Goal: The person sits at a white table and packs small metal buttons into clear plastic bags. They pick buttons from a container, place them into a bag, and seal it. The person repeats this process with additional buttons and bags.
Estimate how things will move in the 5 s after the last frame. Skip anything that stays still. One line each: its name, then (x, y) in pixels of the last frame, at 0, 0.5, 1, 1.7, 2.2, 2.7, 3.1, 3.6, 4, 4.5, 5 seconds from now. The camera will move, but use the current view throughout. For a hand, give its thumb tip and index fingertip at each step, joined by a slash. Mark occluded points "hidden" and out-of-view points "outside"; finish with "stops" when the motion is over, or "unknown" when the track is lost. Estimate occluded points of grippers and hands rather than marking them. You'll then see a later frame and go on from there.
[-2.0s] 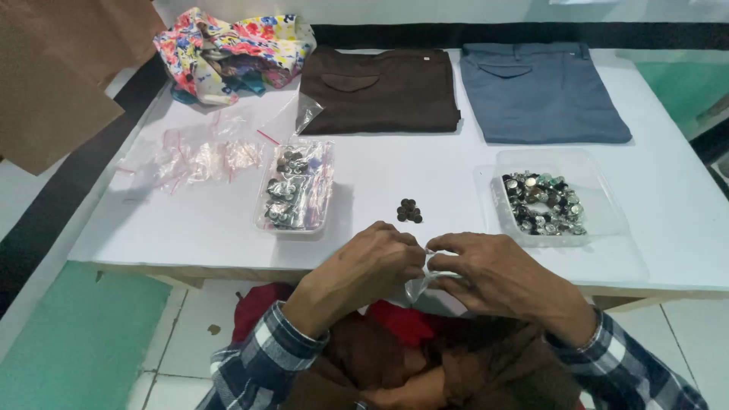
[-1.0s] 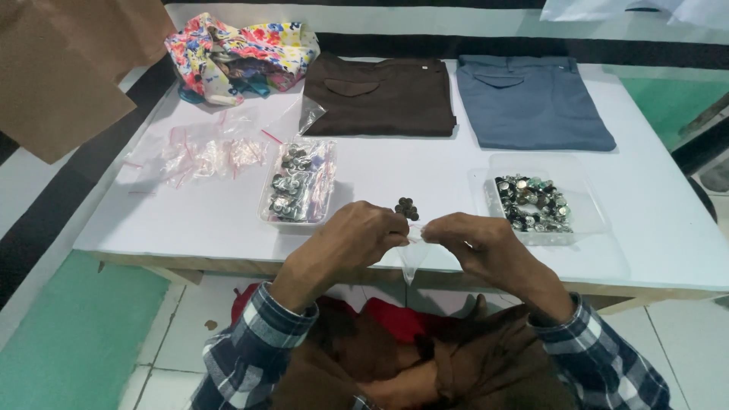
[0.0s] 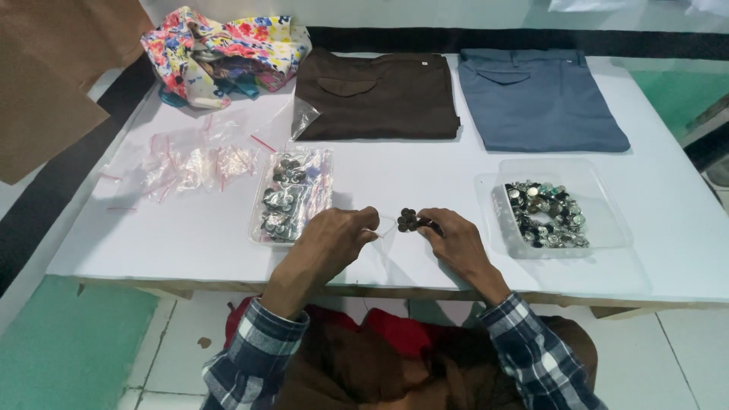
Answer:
small clear zip bag: (386, 236) (389, 239) (391, 241) (397, 236) (400, 234) (401, 232) (402, 233) (403, 228) (394, 223) (379, 222) (380, 222)
left hand: (371, 237)/(377, 230) (374, 239)/(378, 235) (382, 238)/(383, 235) (385, 237)/(388, 229) (387, 234)/(391, 226) (387, 232)/(393, 227) (392, 229)/(393, 231) (393, 228)/(394, 228) (379, 221)/(378, 219) (366, 220)/(368, 218) (367, 222)/(371, 222)
right hand: (421, 228)/(420, 213) (424, 234)/(422, 225) (422, 223)/(421, 212) (412, 227)/(406, 217) (410, 234)/(406, 222) (413, 226)/(411, 211) (418, 225)/(406, 218) (414, 235)/(413, 232) (425, 222)/(419, 200) (412, 235)/(410, 224) (407, 234)/(402, 226)

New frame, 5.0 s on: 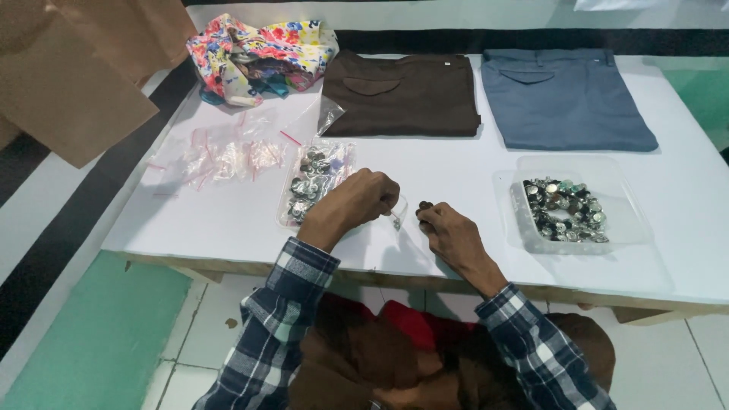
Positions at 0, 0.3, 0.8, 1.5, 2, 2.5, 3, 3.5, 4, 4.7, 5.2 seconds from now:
small clear zip bag: (398, 212) (400, 215) (405, 221) (406, 224) (409, 222) (399, 216) (401, 215) (412, 215) (411, 221) (407, 220) (394, 220)
left hand: (386, 211)/(389, 212) (386, 215)/(393, 212) (396, 219)/(401, 212) (398, 219)/(403, 216) (404, 215)/(406, 212) (389, 215)/(393, 210) (392, 214)/(393, 211) (403, 214)/(405, 211) (402, 217)/(409, 212) (400, 217)/(404, 215) (390, 215)/(393, 212)
right hand: (424, 227)/(420, 219) (429, 228)/(427, 219) (415, 208)/(418, 197) (417, 227)/(413, 223) (428, 221)/(422, 217) (432, 211)/(426, 198) (436, 214)/(432, 204) (429, 216)/(433, 198) (423, 219)/(418, 204) (422, 218)/(416, 200) (437, 212)/(416, 201)

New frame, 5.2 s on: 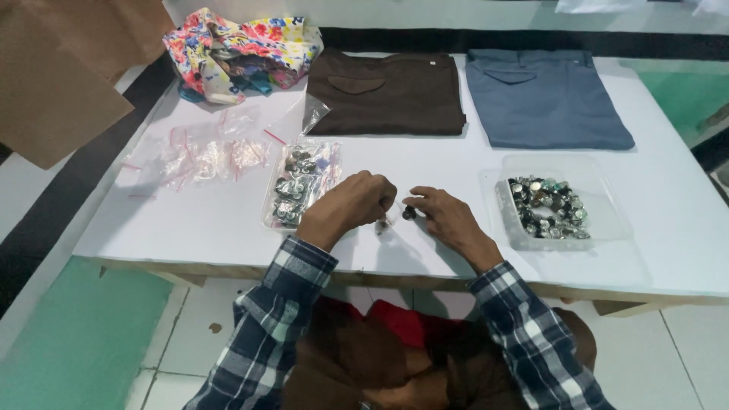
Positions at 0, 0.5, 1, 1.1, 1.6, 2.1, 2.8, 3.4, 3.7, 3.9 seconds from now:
small clear zip bag: (385, 222) (393, 221) (398, 224) (400, 224) (402, 232) (400, 224) (380, 220) (380, 218) (396, 218) (394, 223)
left hand: (381, 217)/(384, 214) (385, 218)/(389, 216) (389, 218)/(395, 215) (391, 218)/(398, 216) (398, 221)/(404, 223) (390, 217)/(396, 215) (370, 219)/(376, 217) (372, 217)/(378, 213) (387, 218)/(394, 213) (391, 215)/(397, 212)
right hand: (428, 213)/(407, 202) (422, 215)/(417, 208) (414, 214)/(406, 206) (415, 217)/(406, 213) (414, 225)/(410, 218) (425, 213)/(419, 208) (410, 229)/(413, 217) (414, 222)/(414, 209) (402, 218)/(398, 201) (409, 221)/(402, 207)

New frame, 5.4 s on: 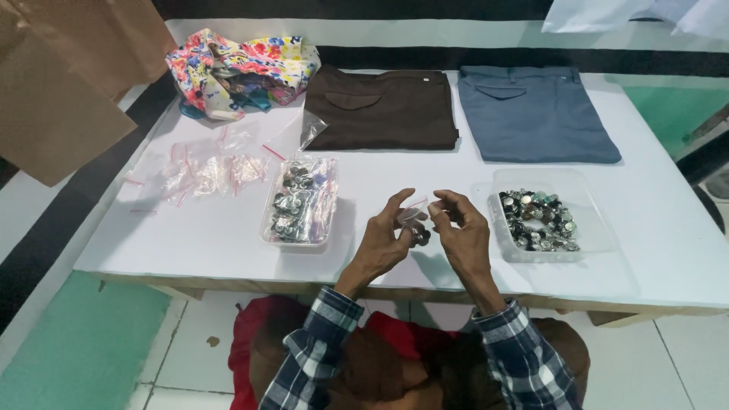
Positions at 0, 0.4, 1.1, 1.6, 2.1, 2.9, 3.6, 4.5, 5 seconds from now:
small clear zip bag: (415, 223) (408, 226) (419, 243) (405, 239) (298, 189) (307, 189) (305, 191) (300, 183) (307, 186)
small bunch of dark metal buttons: (419, 235) (411, 235) (416, 253) (401, 263) (283, 197) hidden hidden hidden hidden
left hand: (410, 232)/(417, 188) (422, 229)/(422, 212) (421, 229)/(421, 225) (389, 255)/(388, 237) (289, 183)/(283, 157) (303, 184)/(300, 165) (300, 187)/(300, 169) (294, 182)/(294, 165) (297, 178)/(296, 163)
right hand: (432, 207)/(436, 194) (423, 213)/(423, 208) (430, 226)/(429, 224) (422, 215)/(432, 206) (316, 194)/(330, 181) (305, 204)/(310, 179) (303, 205)/(309, 182) (300, 199)/(308, 174) (306, 201)/(311, 171)

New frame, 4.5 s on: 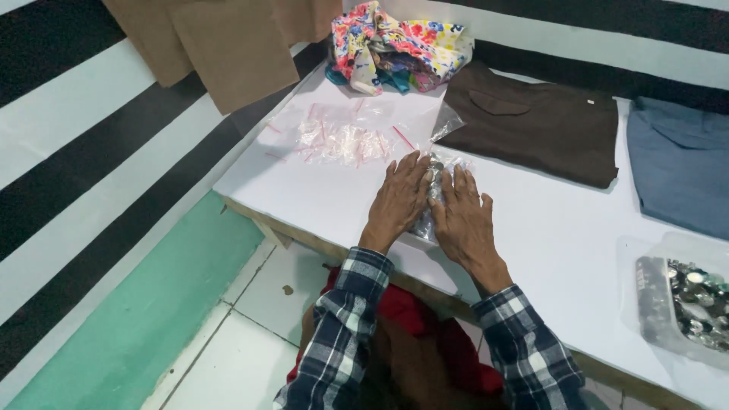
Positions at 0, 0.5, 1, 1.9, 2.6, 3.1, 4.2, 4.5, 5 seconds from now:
left hand: (431, 179)/(433, 161) (439, 177)/(437, 160) (439, 179)/(434, 160) (435, 183)/(430, 161) (434, 186)/(437, 162) (434, 189)/(435, 165) (435, 188)/(431, 166) (438, 189)/(435, 166) (576, 226)/(585, 210)
right hand: (432, 198)/(443, 174) (439, 202)/(450, 173) (439, 201)/(449, 172) (433, 204)/(444, 175) (435, 204)/(442, 176) (434, 205)/(443, 178) (438, 201)/(450, 175) (438, 202)/(454, 175) (631, 232)/(631, 216)

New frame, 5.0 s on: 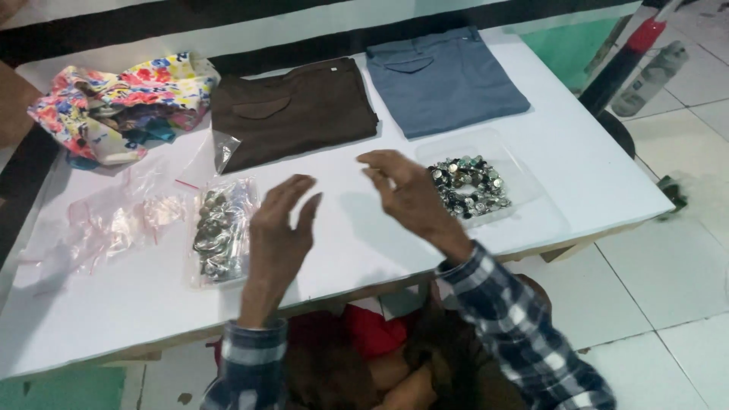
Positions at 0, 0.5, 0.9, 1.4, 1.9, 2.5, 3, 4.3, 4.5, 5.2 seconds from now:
left hand: (318, 198)/(317, 180) (443, 182)/(448, 173) (447, 174)/(445, 173) (441, 168)/(443, 170) (433, 173)/(440, 170) (434, 175)/(443, 170) (442, 168)/(448, 163) (449, 180)/(455, 174) (450, 182)/(455, 174) (465, 189)/(466, 180)
right hand: (366, 174)/(357, 162) (463, 173)/(456, 178) (477, 186)/(474, 178) (475, 182)/(472, 184) (472, 177)/(462, 177) (481, 176)/(478, 176) (482, 163)/(470, 166) (484, 171)/(480, 174) (486, 178)/(483, 181) (492, 185)/(486, 184)

